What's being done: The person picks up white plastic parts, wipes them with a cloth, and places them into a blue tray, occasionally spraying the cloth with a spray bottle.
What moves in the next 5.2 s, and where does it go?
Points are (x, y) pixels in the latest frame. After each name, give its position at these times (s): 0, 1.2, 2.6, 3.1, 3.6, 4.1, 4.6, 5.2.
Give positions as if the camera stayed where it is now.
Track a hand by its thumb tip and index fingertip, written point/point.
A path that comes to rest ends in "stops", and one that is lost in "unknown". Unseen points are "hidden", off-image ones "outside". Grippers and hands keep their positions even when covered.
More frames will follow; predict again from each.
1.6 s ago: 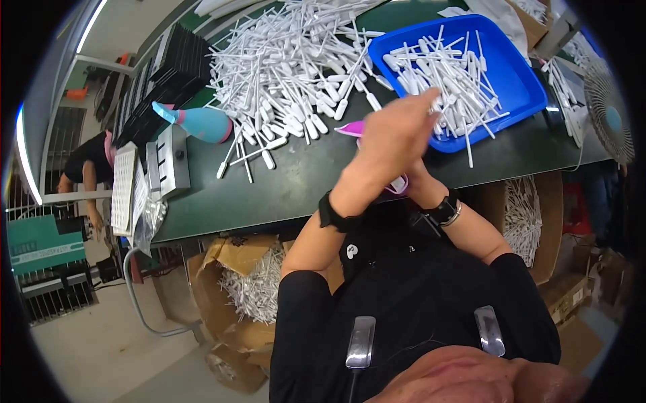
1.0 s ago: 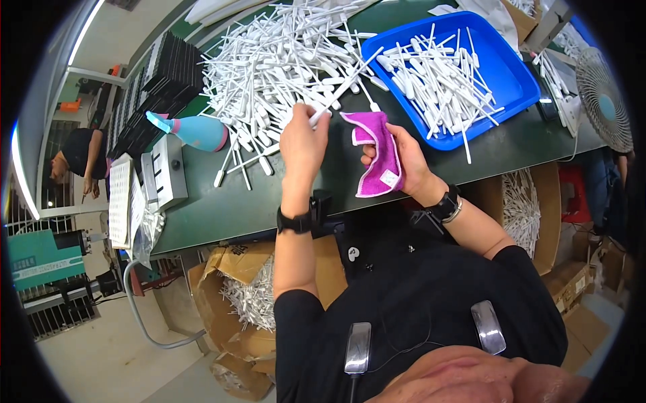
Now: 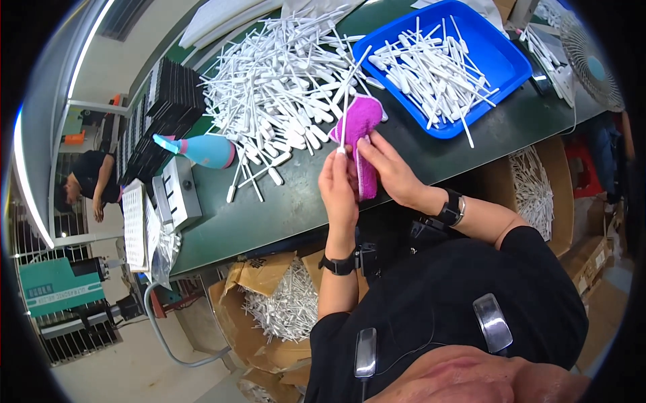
magenta cloth: (361, 131) (369, 141) (379, 160) (379, 158) (375, 124) (351, 134) (367, 165) (382, 131)
white plastic stem part: (344, 123) (352, 152) hidden hidden hidden hidden hidden hidden
white plastic stem part: hidden hidden (318, 135) (318, 150) (390, 156) (365, 123) (354, 147) (441, 135)
left hand: (340, 155)/(350, 151) (343, 142)/(355, 144) (318, 142)/(331, 146) (318, 156)/(332, 153) (385, 166)/(385, 170) (375, 162)/(362, 164) (331, 135)/(351, 139) (458, 149)/(457, 133)
right hand: (362, 139)/(349, 136) (374, 147)/(368, 148) (387, 147)/(376, 160) (392, 144)/(380, 158) (386, 111)/(370, 119) (365, 133)/(362, 141) (369, 156)/(363, 162) (398, 144)/(395, 118)

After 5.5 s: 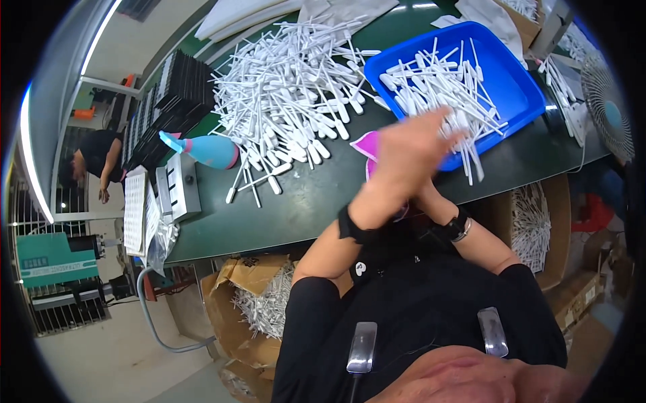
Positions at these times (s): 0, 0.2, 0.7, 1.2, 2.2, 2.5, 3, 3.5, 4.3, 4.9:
magenta cloth: (371, 149) (380, 167) (380, 171) (386, 171) (389, 136) (359, 159) (371, 170) (380, 180) (399, 174) (397, 178)
white plastic stem part: (470, 149) (491, 143) stops
white plastic stem part: hidden hidden (321, 105) (313, 153) (394, 183) (375, 189) (362, 184) (398, 108) hidden hidden
white plastic stem part: hidden hidden (339, 155) (339, 155) (339, 155) (339, 155) (339, 155) (336, 148) (334, 140) (312, 155)
left hand: (451, 129)/(441, 116) (361, 101)/(342, 106) (331, 121)/(319, 127) (312, 163)/(325, 168) (396, 219)/(399, 226) (387, 198)/(387, 207) (353, 164)/(357, 169) (355, 95)/(366, 97) (325, 167)/(328, 163) (314, 175)/(317, 161)
right hand: (394, 152)/(385, 155) (392, 144)/(377, 160) (391, 146)/(378, 165) (395, 144)/(383, 165) (407, 121)/(387, 118) (374, 160)/(360, 161) (374, 189)/(367, 187) (387, 189)/(378, 187) (418, 156)/(393, 168) (414, 150)/(389, 154)

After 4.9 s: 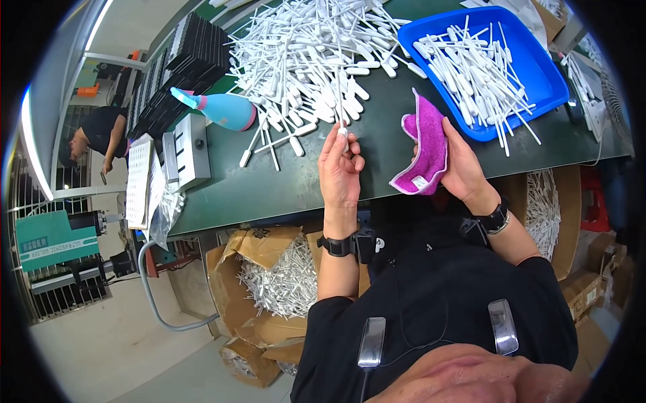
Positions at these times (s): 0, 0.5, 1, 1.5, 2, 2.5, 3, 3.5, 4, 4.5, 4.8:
magenta cloth: (428, 146) (426, 146) (421, 105) (394, 110) (384, 121) (394, 169) (397, 147) (420, 122) (418, 167) (515, 126) (520, 88)
white plastic stem part: (341, 114) (335, 116) (424, 151) (406, 150) (392, 138) (398, 168) (391, 136) (379, 100) (459, 98) hidden hidden
left hand: (341, 136)/(344, 123) (338, 137)/(337, 122) (422, 165)/(426, 165) (410, 160)/(416, 162) (401, 156)/(405, 158) (334, 104)/(347, 105) (362, 109)/(374, 115) (319, 92)/(338, 92) (443, 99)/(444, 88) (336, 139)/(342, 133) (341, 141)/(348, 136)
right hand: (447, 119)/(421, 120) (446, 119)/(421, 119) (433, 89)/(416, 97) (408, 107)/(396, 123) (394, 128)/(386, 135) (400, 153)/(397, 168) (405, 145)/(397, 154) (415, 135)/(404, 144) (422, 135)/(406, 151) (524, 102)/(502, 112) (522, 59)/(507, 64)

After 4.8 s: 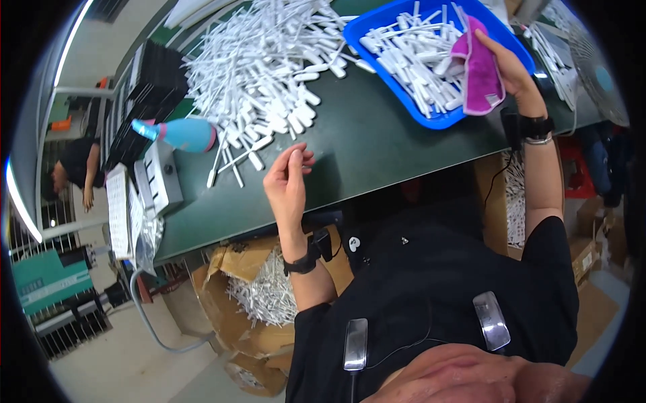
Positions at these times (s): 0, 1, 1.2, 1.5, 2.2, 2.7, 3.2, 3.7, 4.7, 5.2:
magenta cloth: (479, 69) (364, 126) (326, 127) (347, 112) (376, 146) (377, 140) (360, 114) (362, 131) (351, 122) (356, 120)
blue and pink spray bottle: (184, 134) (184, 134) (184, 134) (184, 134) (184, 134) (180, 144) (340, 216) (357, 216) (362, 207) (365, 211)
left hand: (297, 151)/(304, 145) (339, 145)/(332, 141) (291, 140)/(295, 143) (358, 141)/(357, 144) (161, 137)/(135, 141) (160, 122)/(148, 122) (340, 167)/(355, 158) (360, 161)/(368, 165) (378, 174)/(367, 173) (384, 176)/(373, 173)
right hand: (479, 38)/(463, 45) (370, 116)/(349, 112) (371, 132)/(358, 115) (380, 135)/(367, 126) (381, 118)/(360, 120) (381, 124)/(357, 121) (374, 109)/(342, 115) (380, 116)/(345, 130) (371, 133)/(354, 124) (376, 127)/(357, 119)

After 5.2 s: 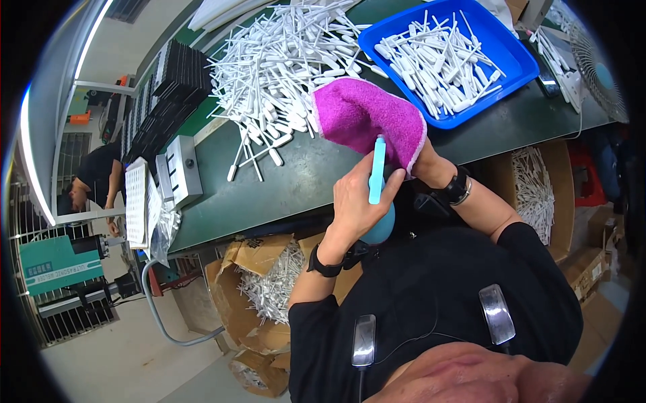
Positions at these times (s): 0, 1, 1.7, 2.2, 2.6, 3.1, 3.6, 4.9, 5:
magenta cloth: (370, 119) (371, 125) (379, 123) (382, 123) (378, 128) (373, 133) (375, 131) (398, 132) (388, 131)
blue and pink spray bottle: (378, 207) (380, 210) (372, 207) (368, 205) (362, 205) (364, 207) (339, 205) (190, 150) (190, 150)
left hand: (396, 171)/(386, 169) (396, 175)/(383, 172) (382, 173)/(375, 167) (372, 169)/(369, 167) (365, 167)/(361, 166) (369, 166)/(364, 167) (341, 168)/(337, 159) (208, 161)/(204, 162) (227, 166)/(223, 164)
right hand: (389, 126)/(372, 119) (395, 126)/(365, 103) (389, 129)/(368, 96) (388, 127)/(372, 101) (374, 130)/(358, 98) (383, 126)/(352, 107) (377, 105)/(349, 97) (398, 108)/(376, 106) (395, 107)/(371, 105)

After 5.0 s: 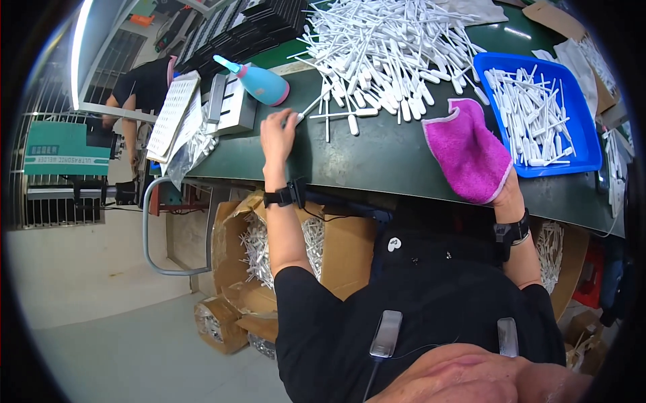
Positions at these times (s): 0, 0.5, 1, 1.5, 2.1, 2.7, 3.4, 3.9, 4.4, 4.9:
magenta cloth: (468, 151) (471, 149) (480, 156) (472, 143) (472, 140) (459, 175) (473, 177) (488, 178) (485, 175) (483, 176)
white plastic stem part: (309, 108) (343, 115) (409, 124) (458, 141) (448, 175) (421, 117) (449, 117) (568, 156) stops
white plastic stem part: (344, 115) (344, 115) (344, 115) (344, 115) (344, 115) (344, 115) (344, 115) (344, 115) (333, 116) (433, 112)
left hand: (292, 112)/(287, 109) (339, 126)/(350, 125) (404, 133)/(416, 137) (448, 155)/(450, 163) (453, 174)/(445, 173) (411, 88)/(416, 93) (437, 67)/(440, 80) (487, 95)/(483, 80) (366, 113)/(364, 104) (419, 124)/(415, 106)
right hand: (483, 134)/(464, 121) (494, 138)/(474, 122) (497, 141)/(477, 125) (488, 124)/(470, 113) (482, 129)/(473, 115) (447, 169)/(445, 140) (461, 171)/(448, 166) (480, 158)/(482, 180) (482, 160)/(485, 180) (480, 150)/(477, 179)

